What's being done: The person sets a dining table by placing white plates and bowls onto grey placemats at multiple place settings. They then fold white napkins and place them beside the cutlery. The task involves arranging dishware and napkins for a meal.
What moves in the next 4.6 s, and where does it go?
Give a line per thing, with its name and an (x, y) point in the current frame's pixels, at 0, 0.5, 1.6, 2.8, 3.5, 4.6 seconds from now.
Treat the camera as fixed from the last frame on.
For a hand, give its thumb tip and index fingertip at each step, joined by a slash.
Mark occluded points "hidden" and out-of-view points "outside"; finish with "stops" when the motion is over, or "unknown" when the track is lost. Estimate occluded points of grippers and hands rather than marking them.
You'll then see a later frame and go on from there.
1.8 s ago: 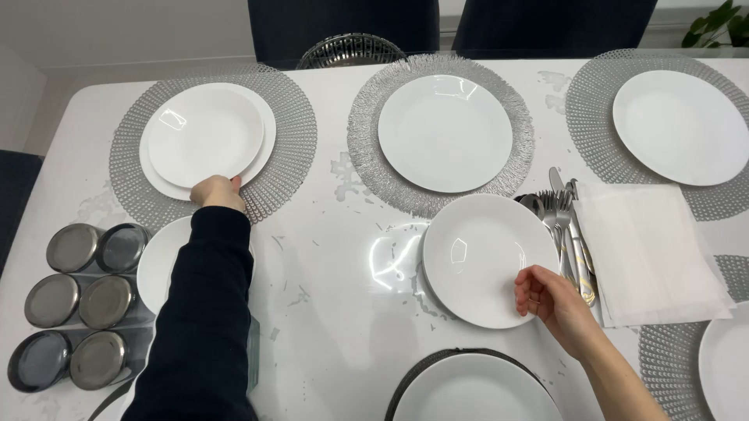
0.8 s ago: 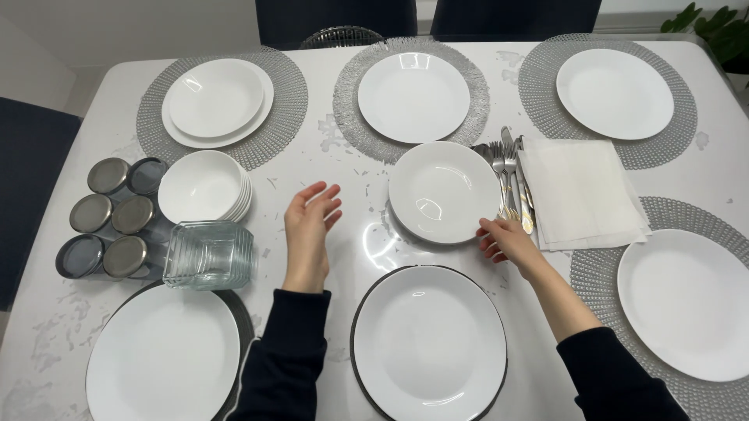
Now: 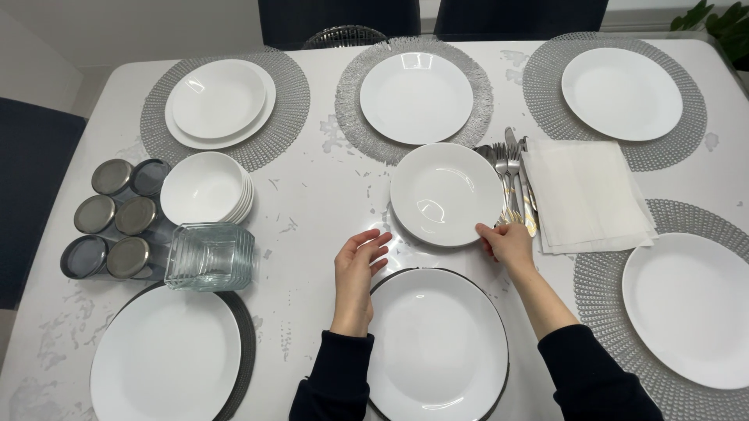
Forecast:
white deep plate: (447, 194) (451, 195) (452, 223) (199, 365) (189, 359) (161, 356)
left hand: (375, 248)/(377, 233) (375, 250)/(381, 237) (375, 255)/(364, 245) (150, 336)/(159, 319) (136, 335)/(144, 325) (106, 311)/(115, 296)
right hand: (479, 228)/(483, 243) (485, 226)/(486, 242) (505, 242)/(496, 244) (267, 334)/(266, 338) (253, 342)/(254, 345) (263, 325)/(265, 319)

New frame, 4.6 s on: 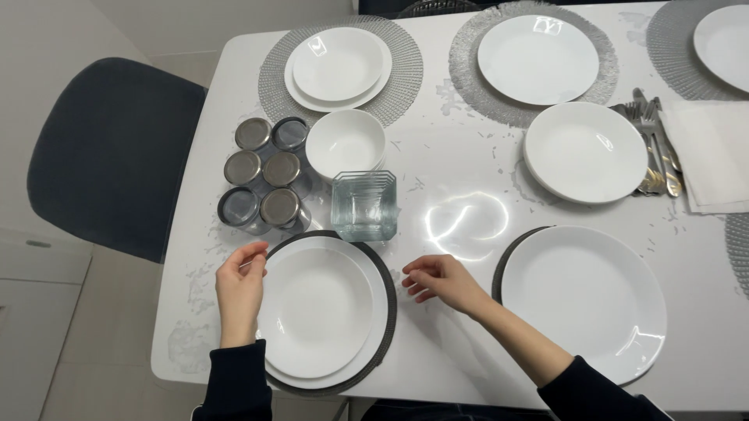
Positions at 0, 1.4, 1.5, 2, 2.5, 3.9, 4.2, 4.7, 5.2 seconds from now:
white deep plate: (586, 151) (586, 151) (586, 151) (581, 153) (581, 154) (554, 60) (547, 53) stops
left hand: (261, 258)/(265, 245) (492, 177)/(493, 165) (493, 176)/(489, 164) (495, 175)/(494, 166) (496, 177)/(494, 167) (495, 159)/(480, 146) stops
right hand: (410, 275)/(404, 272) (637, 165)/(632, 155) (634, 166)/(629, 156) (631, 168)/(625, 157) (629, 168)/(626, 157) (582, 100)/(599, 81) (572, 94)/(588, 78) (568, 96)/(584, 80) (568, 92)/(583, 79)

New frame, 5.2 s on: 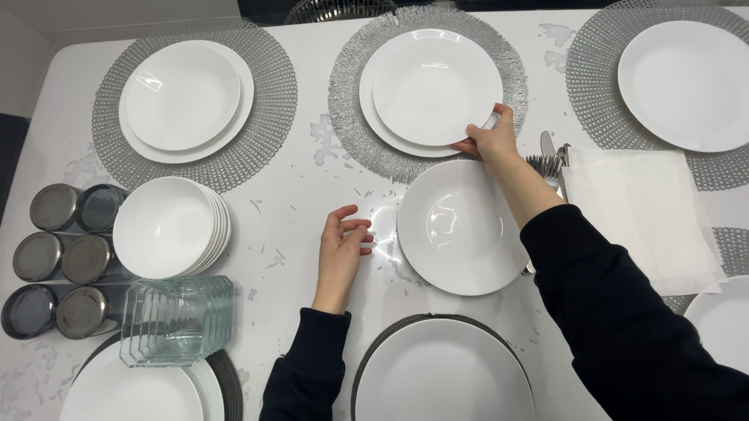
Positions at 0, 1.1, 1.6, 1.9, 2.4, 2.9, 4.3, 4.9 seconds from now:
white deep plate: (465, 227) (465, 227) (462, 220) (462, 218) (464, 224) (470, 288) (442, 403) (443, 401)
left hand: (361, 230)/(355, 212) (389, 229)/(385, 215) (404, 236)/(390, 214) (405, 236)/(388, 214) (402, 240)/(392, 220) (391, 306)/(378, 261) (366, 403)/(370, 360) (367, 403)/(371, 361)
right hand: (474, 126)/(494, 107) (530, 216)/(533, 198) (518, 219)/(527, 203) (520, 218)/(526, 202) (521, 222)/(523, 207) (542, 254)/(541, 246) (513, 382)/(508, 364) (513, 381)/(508, 364)

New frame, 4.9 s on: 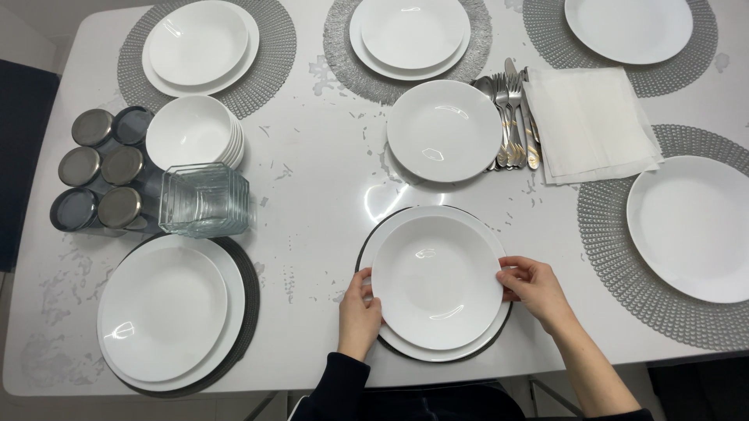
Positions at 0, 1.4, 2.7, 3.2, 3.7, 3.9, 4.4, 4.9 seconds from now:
white deep plate: (445, 130) (442, 142) (442, 138) (452, 132) (552, 174) (616, 193) (700, 223) (697, 233)
left hand: (371, 302)/(373, 271) (383, 163)/(379, 154) (391, 159)/(382, 147) (399, 163)/(384, 150) (468, 190)/(474, 185) (529, 204)/(542, 215) (622, 242)/(634, 256) (621, 253)/(632, 267)
right hand: (499, 273)/(495, 264) (496, 147)/(500, 135) (504, 142)/(501, 133) (509, 127)/(509, 123) (610, 164)/(599, 151) (673, 173)/(657, 165) (738, 189)/(726, 189) (731, 199)/(720, 200)

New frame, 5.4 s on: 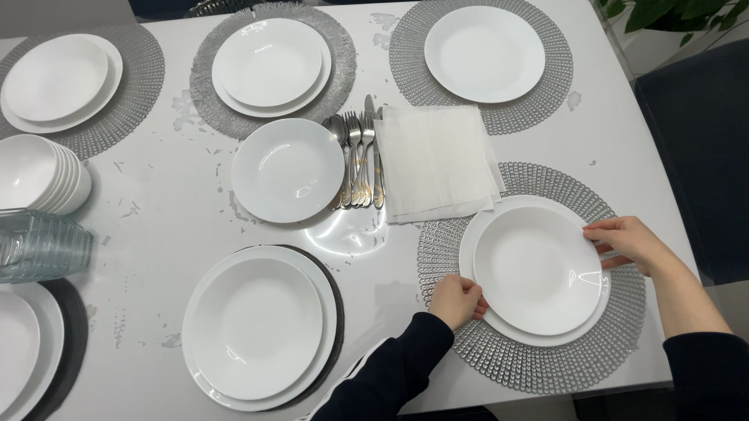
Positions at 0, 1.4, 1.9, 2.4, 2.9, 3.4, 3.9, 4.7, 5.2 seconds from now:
white deep plate: (288, 170) (288, 170) (306, 176) (305, 178) (300, 176) (295, 171) (359, 141) (496, 63) (501, 59)
left hand: (477, 291)/(485, 305) (262, 220)/(271, 212) (268, 211)/(261, 203) (267, 211)/(263, 194) (260, 208)/(256, 191) (262, 214)/(251, 193) (279, 195)/(281, 184) (251, 170)/(257, 161) (256, 169)/(264, 162)
right hand: (584, 233)/(580, 233) (399, 205)/(400, 193) (366, 192)/(375, 182) (358, 197)/(366, 184) (356, 197)/(364, 182) (326, 222)/(324, 241) (392, 194)/(380, 209) (500, 116)/(497, 120) (503, 105)/(499, 105)

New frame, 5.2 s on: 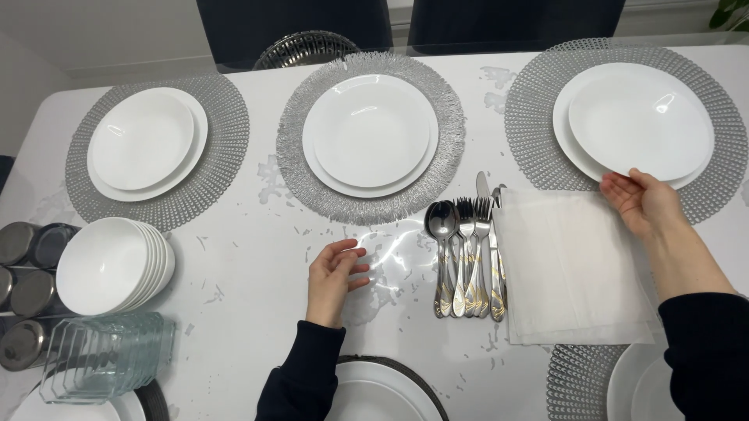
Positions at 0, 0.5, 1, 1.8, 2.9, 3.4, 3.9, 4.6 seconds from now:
small white bowl: (103, 265) (103, 265) (103, 265) (103, 265) (103, 265) (102, 260) (59, 270) (117, 383)
left hand: (351, 256)/(357, 244) (350, 258)/(357, 248) (346, 261)/(354, 251) (288, 324)/(295, 303) (124, 262)/(118, 265) (120, 268)/(111, 266) (100, 272)/(93, 267) (190, 318)/(185, 310)
right hand: (631, 174)/(624, 173) (626, 170)/(617, 175) (629, 170)/(624, 173) (519, 286)/(505, 279) (434, 295)/(425, 288) (431, 294)/(424, 286) (435, 298)/(429, 290) (249, 343)/(278, 281)

